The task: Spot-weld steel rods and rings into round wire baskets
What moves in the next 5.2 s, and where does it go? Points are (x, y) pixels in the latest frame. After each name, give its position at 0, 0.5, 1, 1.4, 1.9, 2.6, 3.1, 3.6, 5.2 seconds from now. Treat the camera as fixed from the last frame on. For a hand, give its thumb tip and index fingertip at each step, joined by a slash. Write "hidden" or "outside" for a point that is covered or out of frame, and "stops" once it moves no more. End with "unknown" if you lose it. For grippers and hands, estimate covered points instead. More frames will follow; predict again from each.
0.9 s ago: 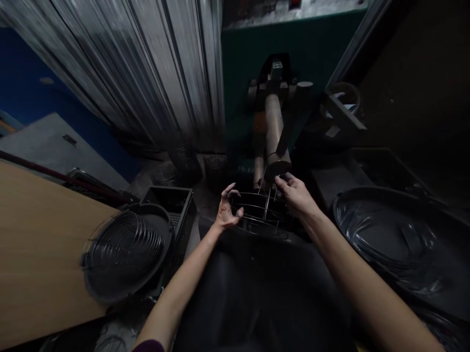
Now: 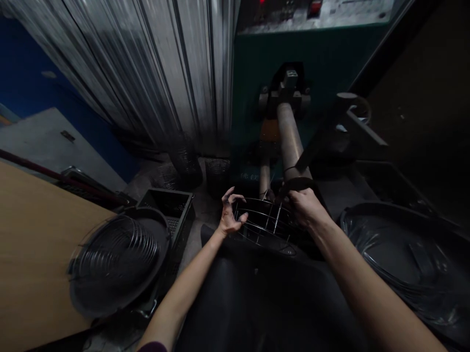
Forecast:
round wire basket with handles: (264, 218) (265, 218) (265, 218) (291, 261) (289, 277) (290, 272) (278, 227) (276, 220) (286, 249)
left hand: (248, 214)/(233, 190) (246, 211)/(231, 188) (247, 212)/(235, 189) (259, 270)/(266, 252) (261, 283)/(268, 264) (260, 278)/(270, 258) (253, 224)/(262, 204) (255, 217)/(262, 197) unknown
right hand: (279, 182)/(285, 189) (274, 182)/(285, 187) (277, 182)/(285, 182) (304, 215)/(316, 223) (312, 235)/(320, 244) (303, 223)/(316, 229) (285, 176)/(295, 181) (280, 173)/(295, 178) (296, 222)/(293, 218)

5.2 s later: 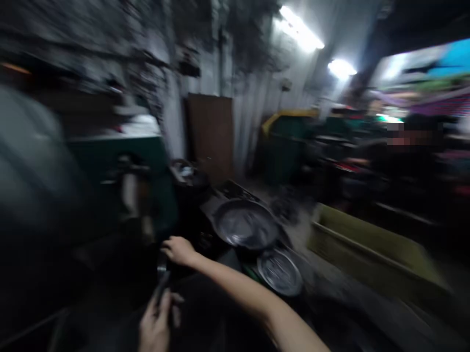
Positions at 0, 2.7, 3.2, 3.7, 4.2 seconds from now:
round wire basket with handles: (163, 279) (149, 301) (153, 302) (138, 284) (139, 271)
right hand: (161, 252)/(162, 250) (141, 289)/(148, 284) (146, 285)/(156, 285) (130, 256)/(143, 252) (132, 249)/(146, 244)

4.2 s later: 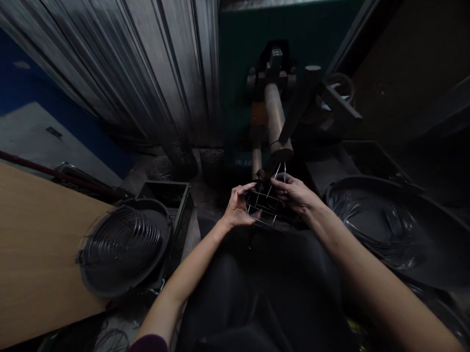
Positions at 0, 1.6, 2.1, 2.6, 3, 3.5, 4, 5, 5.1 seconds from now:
round wire basket with handles: (264, 203) (259, 197) (259, 195) (267, 195) (282, 215) (294, 305) (280, 327) (273, 284) (275, 287)
left hand: (259, 212)/(253, 186) (250, 194)/(237, 170) (248, 190)/(236, 170) (251, 212)/(245, 177) (276, 208)/(281, 207) (262, 228)/(256, 237) (251, 231)/(258, 221) (253, 189)/(255, 185) (253, 188)/(255, 183)
right hand: (268, 181)/(275, 181) (265, 161)/(275, 166) (262, 159)/(273, 162) (284, 149)/(294, 156) (260, 225)/(253, 222) (329, 252)/(313, 239) (297, 242)/(278, 223) (289, 193)/(277, 186) (288, 193)/(276, 185)

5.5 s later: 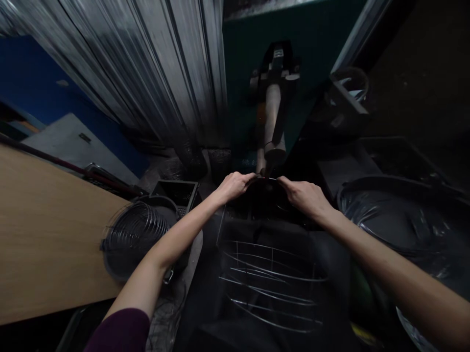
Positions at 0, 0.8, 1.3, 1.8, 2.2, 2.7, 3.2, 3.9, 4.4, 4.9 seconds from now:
round wire basket with handles: (272, 277) (265, 239) (283, 257) (275, 255) (270, 257) (270, 266) (268, 288) (278, 288) (276, 277) (278, 277)
left hand: (255, 182)/(257, 179) (262, 222)/(260, 225) (287, 251)/(268, 246) (284, 260)/(274, 255) (262, 245)/(263, 239) (234, 219)/(237, 209) (246, 207)/(248, 201) (248, 186)/(251, 188) (249, 182)/(250, 180) (251, 182)/(251, 181)
right hand: (286, 188)/(278, 182) (287, 229)/(284, 225) (259, 257)/(260, 242) (253, 269)/(251, 263) (265, 274)/(261, 263) (279, 206)/(271, 196) (285, 214)/(283, 206) (285, 193)/(281, 187) (285, 187)/(284, 186) (286, 187)/(285, 184)

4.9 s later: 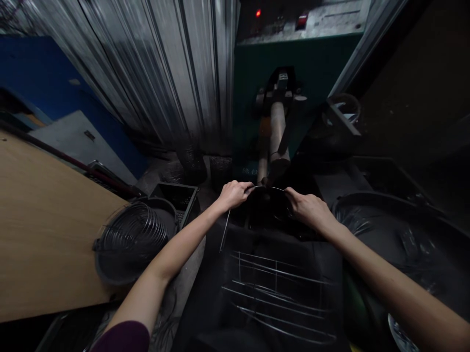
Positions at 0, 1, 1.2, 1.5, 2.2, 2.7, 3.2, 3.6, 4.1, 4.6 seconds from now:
round wire basket with handles: (276, 284) (268, 271) (278, 273) (276, 276) (256, 256) (258, 213) (247, 209) (242, 204) (238, 202) (236, 201)
short steel rod piece: hidden hidden hidden hidden hidden hidden hidden (284, 205) (271, 195) (269, 192)
left hand: (254, 188)/(253, 187) (251, 186)/(249, 190) (256, 186)/(254, 189) (257, 187)/(255, 191) (221, 235)/(227, 241) (229, 204)/(238, 212) (229, 198)/(233, 195) (223, 198)/(227, 195) (219, 196)/(224, 194) (219, 193)/(224, 191)
right hand: (286, 196)/(285, 192) (283, 192)/(285, 198) (287, 193)/(289, 199) (296, 197)/(294, 206) (338, 248)/(323, 236) (414, 333)/(420, 339) unknown

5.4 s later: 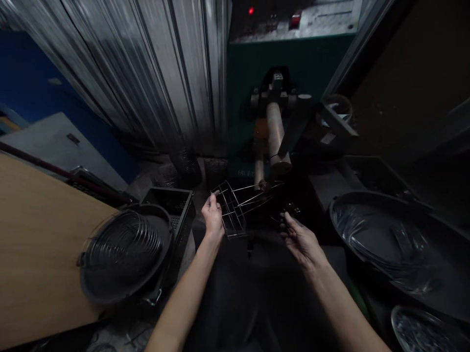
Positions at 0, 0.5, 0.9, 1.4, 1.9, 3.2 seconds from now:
round wire basket with handles: (235, 206) (233, 206) (243, 223) (246, 239) (241, 220) (232, 209)
left hand: (215, 192)/(219, 191) (213, 197)/(219, 196) (229, 242)/(231, 234) (222, 219)/(226, 224) (221, 212)/(225, 212) (212, 202)/(219, 200)
right hand: (281, 212)/(285, 214) (258, 246)/(257, 248) (257, 224)/(257, 228) (345, 294)/(344, 293) unknown

